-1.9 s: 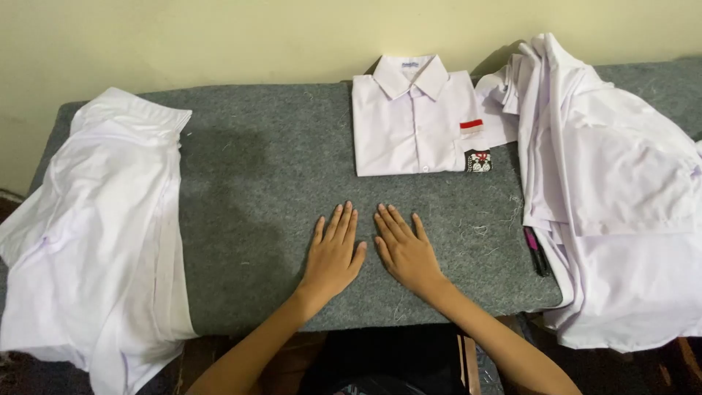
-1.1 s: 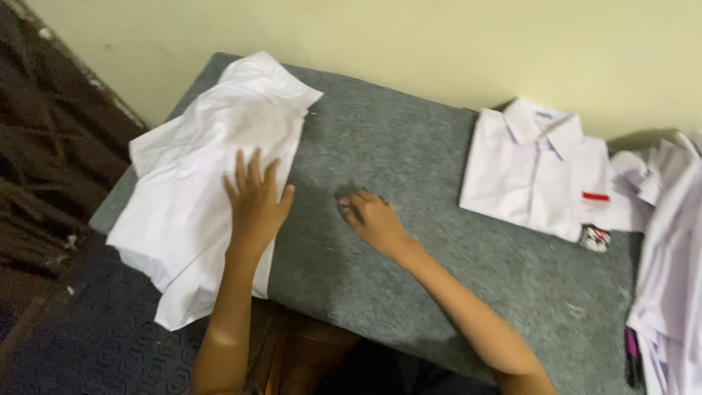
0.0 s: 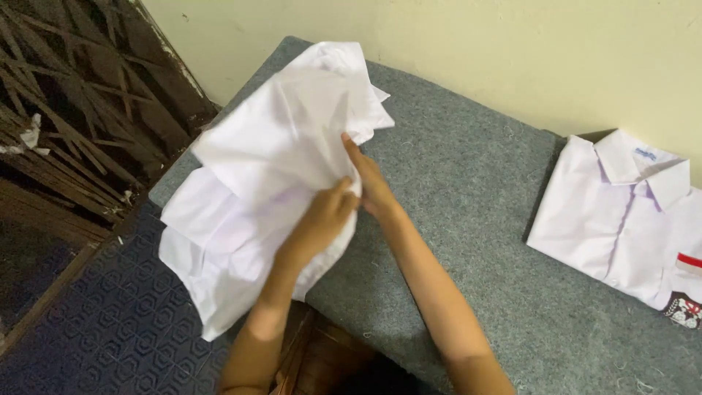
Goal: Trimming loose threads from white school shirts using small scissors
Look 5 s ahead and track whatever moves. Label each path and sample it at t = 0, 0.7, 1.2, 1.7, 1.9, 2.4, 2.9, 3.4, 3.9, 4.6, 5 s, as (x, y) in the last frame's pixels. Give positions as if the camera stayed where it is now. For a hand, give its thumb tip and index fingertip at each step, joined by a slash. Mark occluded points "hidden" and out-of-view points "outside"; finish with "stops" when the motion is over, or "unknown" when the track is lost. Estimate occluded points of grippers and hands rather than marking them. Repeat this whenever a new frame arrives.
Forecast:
white short-sleeved school shirt: (291, 159) (355, 192) (521, 309) (565, 339) (508, 319) (506, 322) (519, 341) (537, 335) (549, 332) (535, 340) (532, 337)
left hand: (356, 193)/(358, 189) (315, 166)/(307, 160) (413, 309)/(434, 271) (429, 332)/(441, 314) (401, 324)/(408, 312) (406, 363)/(401, 362) (411, 346)/(411, 374) (476, 302)/(487, 276) (454, 260)/(460, 246) (412, 225)/(438, 225) (440, 215)/(427, 209)
right hand: (337, 129)/(332, 149) (447, 164)/(438, 156) (635, 206)/(631, 172) (661, 258)/(629, 216) (489, 251)/(494, 217) (478, 247)/(469, 233) (595, 302)/(586, 282) (649, 312)/(637, 302) outside/(695, 336) outside outside

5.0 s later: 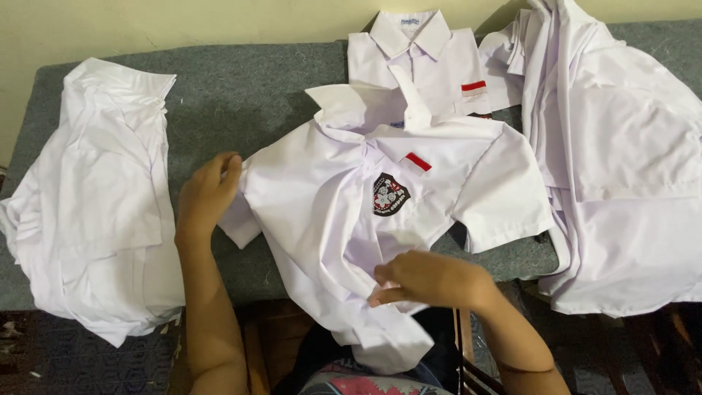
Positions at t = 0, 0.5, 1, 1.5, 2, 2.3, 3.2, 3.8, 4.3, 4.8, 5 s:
white short-sleeved school shirt: (356, 208) (353, 213) (350, 220) (348, 219) (349, 215) (348, 217) (345, 221) (345, 198) (347, 200) (346, 206) (346, 212)
left hand: (238, 157)/(238, 159) (230, 132)/(232, 138) (240, 139)/(237, 138) (350, 157)/(350, 144) (350, 158)/(342, 159) (348, 161)/(338, 166) (284, 141)/(278, 158) (251, 112)/(223, 103) (246, 115)/(237, 121) (285, 245)/(270, 257) (288, 245)/(279, 253)
right hand: (372, 305)/(383, 294) (365, 340)/(384, 352) (375, 178)/(388, 172) (356, 158)/(368, 151) (354, 171)/(361, 161) (354, 172)/(361, 169) (456, 126)/(462, 120) (477, 85)/(485, 89) (456, 110)/(460, 98) (440, 233)/(446, 260) (421, 238)/(432, 244)

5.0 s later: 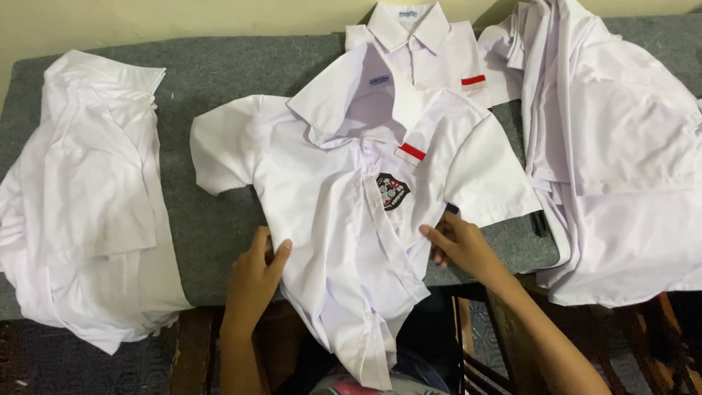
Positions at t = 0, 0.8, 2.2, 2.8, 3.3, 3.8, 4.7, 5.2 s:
white short-sleeved school shirt: (349, 208) (355, 210) (360, 208) (343, 193) (345, 195) (347, 195) (344, 199) (341, 194)
small black and pink scissors: (537, 223) (537, 223) (537, 223) (537, 223) (559, 207) (580, 191) (524, 164) (345, 114)
left hand: (290, 244)/(280, 252) (262, 255)/(257, 258) (298, 113)/(287, 122) (255, 91)/(243, 96) (408, 142)/(412, 148) (496, 175)/(503, 169) (433, 201)/(439, 195) (324, 153)/(321, 145)
right hand: (424, 234)/(434, 240) (467, 229)/(469, 235) (452, 126)/(465, 96) (436, 90)/(437, 83) (514, 148)/(519, 140) (525, 203)/(541, 199) (480, 189)/(499, 162) (330, 154)/(353, 151)

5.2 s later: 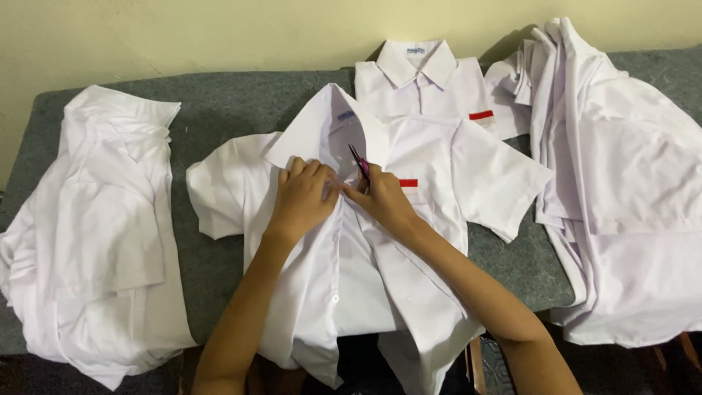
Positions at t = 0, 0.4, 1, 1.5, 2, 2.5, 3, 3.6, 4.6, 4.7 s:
white short-sleeved school shirt: (351, 230) (352, 222) (358, 214) (356, 206) (353, 209) (352, 211) (349, 211) (349, 210) (351, 223) (350, 224)
small black and pink scissors: (361, 165) (377, 165) (381, 161) (393, 177) (388, 180) (393, 174) (366, 194) (374, 185) (358, 202) (353, 210)
left hand: (335, 189)/(332, 181) (340, 191)/(338, 184) (347, 179)/(348, 175) (354, 182)/(349, 170) (350, 179)/(350, 180) (341, 176)/(343, 189) (337, 173)/(337, 189) (331, 179)/(329, 181) (331, 187)/(331, 187) (331, 187)/(330, 187)
right hand: (341, 191)/(363, 187) (348, 181)/(366, 181) (386, 162)/(377, 175) (362, 184)/(384, 186) (366, 181)/(381, 186) (374, 176)/(379, 185) (369, 174)/(361, 211) (373, 174)/(369, 197) (352, 182)/(358, 219) (343, 195)/(347, 221)

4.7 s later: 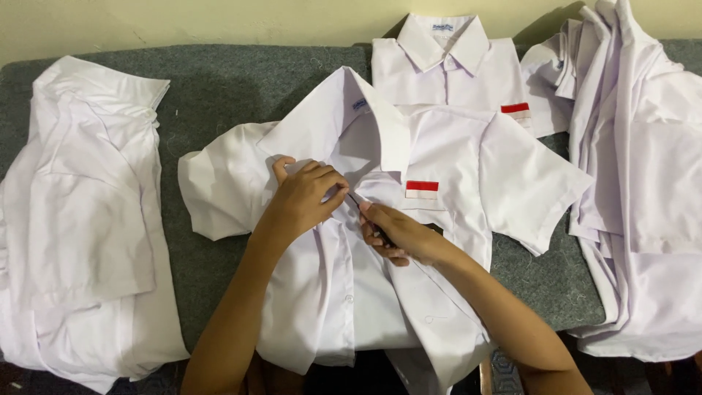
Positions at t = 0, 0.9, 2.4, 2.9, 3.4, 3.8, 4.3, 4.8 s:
white short-sleeved school shirt: (364, 230) (363, 227) (369, 229) (364, 236) (376, 239) (373, 233) (368, 230) (367, 230)
small black and pink scissors: (370, 217) (366, 212) (444, 173) (423, 181) (440, 175) (442, 175) (441, 181) (445, 176)
left hand: (344, 188)/(343, 186) (343, 192)/(342, 192) (271, 138)/(274, 147) (259, 97)/(253, 98) (413, 198)/(429, 182) (390, 205)/(390, 207) (377, 190)/(387, 202) (386, 195)/(388, 192)
right hand: (359, 200)/(362, 230) (362, 199)/(358, 224) (424, 201)/(439, 182) (396, 201)/(417, 190) (435, 208)/(438, 194) (411, 200)/(432, 188) (406, 199)/(431, 193) (412, 197)/(434, 191)

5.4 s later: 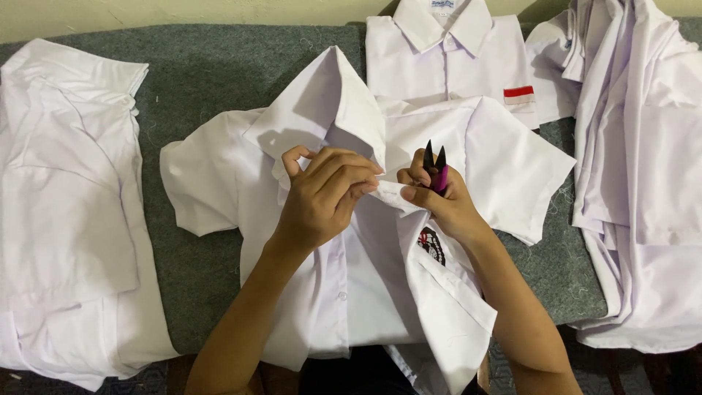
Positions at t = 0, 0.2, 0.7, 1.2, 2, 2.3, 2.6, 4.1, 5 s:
small black and pink scissors: (437, 171) (438, 169) (442, 167) (440, 169) (439, 170) (435, 173) (436, 174) (400, 202) (400, 188)
left hand: (375, 179)/(376, 182) (373, 186)/(374, 185) (359, 195)/(371, 191) (372, 186)/(371, 185) (384, 190)/(372, 181) (384, 186)/(374, 187) (378, 180)/(374, 192) (385, 186)/(382, 196) (351, 170)/(358, 183)
right hand: (403, 190)/(426, 184) (404, 189)/(427, 185) (407, 188)/(429, 184) (404, 189)/(426, 185) (407, 191)/(430, 185) (405, 195)/(426, 188) (406, 198)/(429, 189) (393, 207)/(403, 198) (367, 218)/(394, 204)

